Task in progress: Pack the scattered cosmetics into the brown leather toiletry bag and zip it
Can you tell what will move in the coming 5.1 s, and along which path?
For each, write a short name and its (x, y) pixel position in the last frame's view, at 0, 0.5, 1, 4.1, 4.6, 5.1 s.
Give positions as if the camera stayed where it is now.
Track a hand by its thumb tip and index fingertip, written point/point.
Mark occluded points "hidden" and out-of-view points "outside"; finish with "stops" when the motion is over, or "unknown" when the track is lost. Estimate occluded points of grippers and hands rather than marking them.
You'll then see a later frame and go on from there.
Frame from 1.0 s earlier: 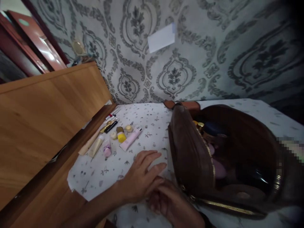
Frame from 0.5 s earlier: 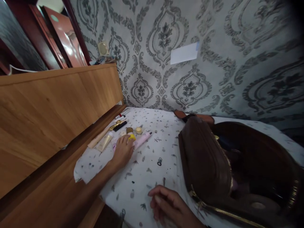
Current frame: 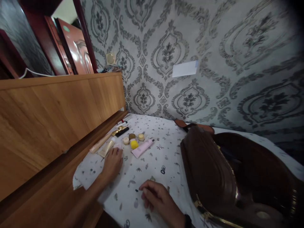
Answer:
pink tube with silver cap: (143, 148) (143, 148) (149, 144) (214, 143) (218, 145) (217, 149)
left hand: (120, 156)/(123, 152) (135, 158)/(135, 154) (143, 149)/(145, 145) unknown
right hand: (140, 188)/(140, 193) (147, 182)/(144, 186) (155, 175)/(150, 177) (218, 149)/(212, 143) (220, 151)/(217, 146) (218, 150)/(210, 143)

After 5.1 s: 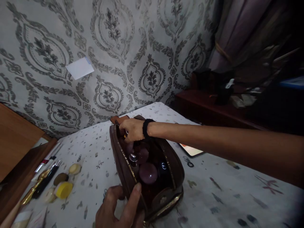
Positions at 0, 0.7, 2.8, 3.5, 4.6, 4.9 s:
black makeup brush: (46, 181) (46, 181) hidden (34, 185) (142, 126) hidden
right hand: (126, 143)/(122, 138) (112, 142)/(134, 157) outside outside outside outside

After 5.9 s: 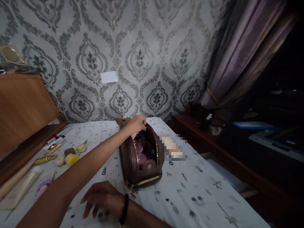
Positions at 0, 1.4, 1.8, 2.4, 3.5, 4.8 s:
left hand: (144, 128)/(145, 127) (147, 127)/(144, 127) (146, 127)/(144, 129) (144, 127)/(142, 128) (55, 144)/(53, 143) (62, 146)/(63, 144)
right hand: (85, 200)/(82, 203) (84, 199)/(82, 202) (84, 199)/(82, 203) (84, 199)/(83, 202) (86, 188)/(85, 196) (86, 187)/(84, 195)

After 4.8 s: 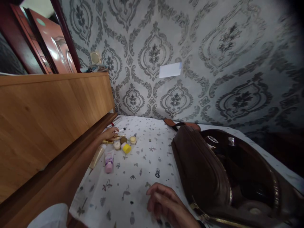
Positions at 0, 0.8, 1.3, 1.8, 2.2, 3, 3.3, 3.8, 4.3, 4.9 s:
beige makeup brush with silver ferrule: (117, 137) (117, 137) (117, 137) (121, 136) (125, 135) (156, 173) (155, 173) (161, 171) (226, 153) (292, 162)
left hand: (117, 134)/(117, 132) (116, 139)/(113, 139) (116, 137)/(114, 137) unknown
right hand: (154, 191)/(148, 196) (153, 191)/(147, 195) (153, 190)/(147, 195) (153, 191)/(148, 195) (154, 190)/(148, 193) (159, 183)/(158, 182) (159, 185)/(157, 180) (164, 188)/(159, 182) (165, 185)/(157, 182) (166, 186)/(158, 182)

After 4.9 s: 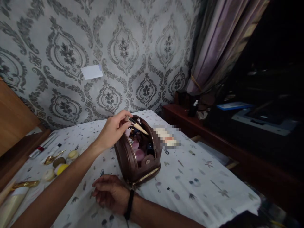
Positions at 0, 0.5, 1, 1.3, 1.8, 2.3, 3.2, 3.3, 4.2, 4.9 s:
beige makeup brush with silver ferrule: (138, 127) (143, 131) (144, 133) (144, 131) (146, 129) (145, 132) stops
gold makeup brush: (51, 159) (51, 159) (51, 159) (51, 159) (51, 159) (51, 159) (52, 159) (51, 159) (84, 177) (87, 179)
left hand: (130, 122)/(133, 119) (139, 127)/(143, 126) (141, 130)/(145, 127) (142, 127)/(144, 126) (137, 123)/(140, 123) (93, 136)/(96, 136) (51, 162)/(48, 162) (51, 163)/(48, 163) (83, 180)/(83, 173) (82, 183)/(85, 177)
right hand: (95, 185)/(94, 185) (94, 185)/(94, 185) (93, 186)/(93, 185) (93, 187)/(93, 185) (94, 187)/(94, 185) (90, 187)/(92, 185) (91, 185)/(92, 184) (91, 185)/(92, 184) (95, 177)/(96, 172) (98, 173)/(99, 175)

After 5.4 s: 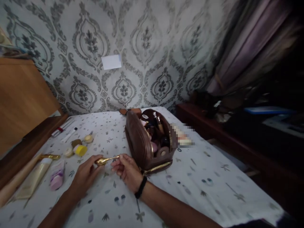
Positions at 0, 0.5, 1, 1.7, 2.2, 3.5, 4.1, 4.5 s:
gold makeup brush: (105, 161) (131, 129) (147, 124) (152, 120) (161, 122) (163, 127) stops
left hand: (101, 164)/(102, 157) (128, 133)/(128, 125) (147, 126)/(146, 123) (153, 122)/(154, 119) (163, 125)/(162, 123) (164, 123)/(160, 128) (126, 130)/(124, 137) (102, 148)/(104, 149)
right hand: (120, 154)/(117, 159) (122, 148)/(116, 157) (123, 147)/(117, 158) (123, 147)/(116, 158) (123, 147)/(117, 158) (123, 147)/(116, 158) (121, 150)/(116, 159) (118, 154)/(115, 159)

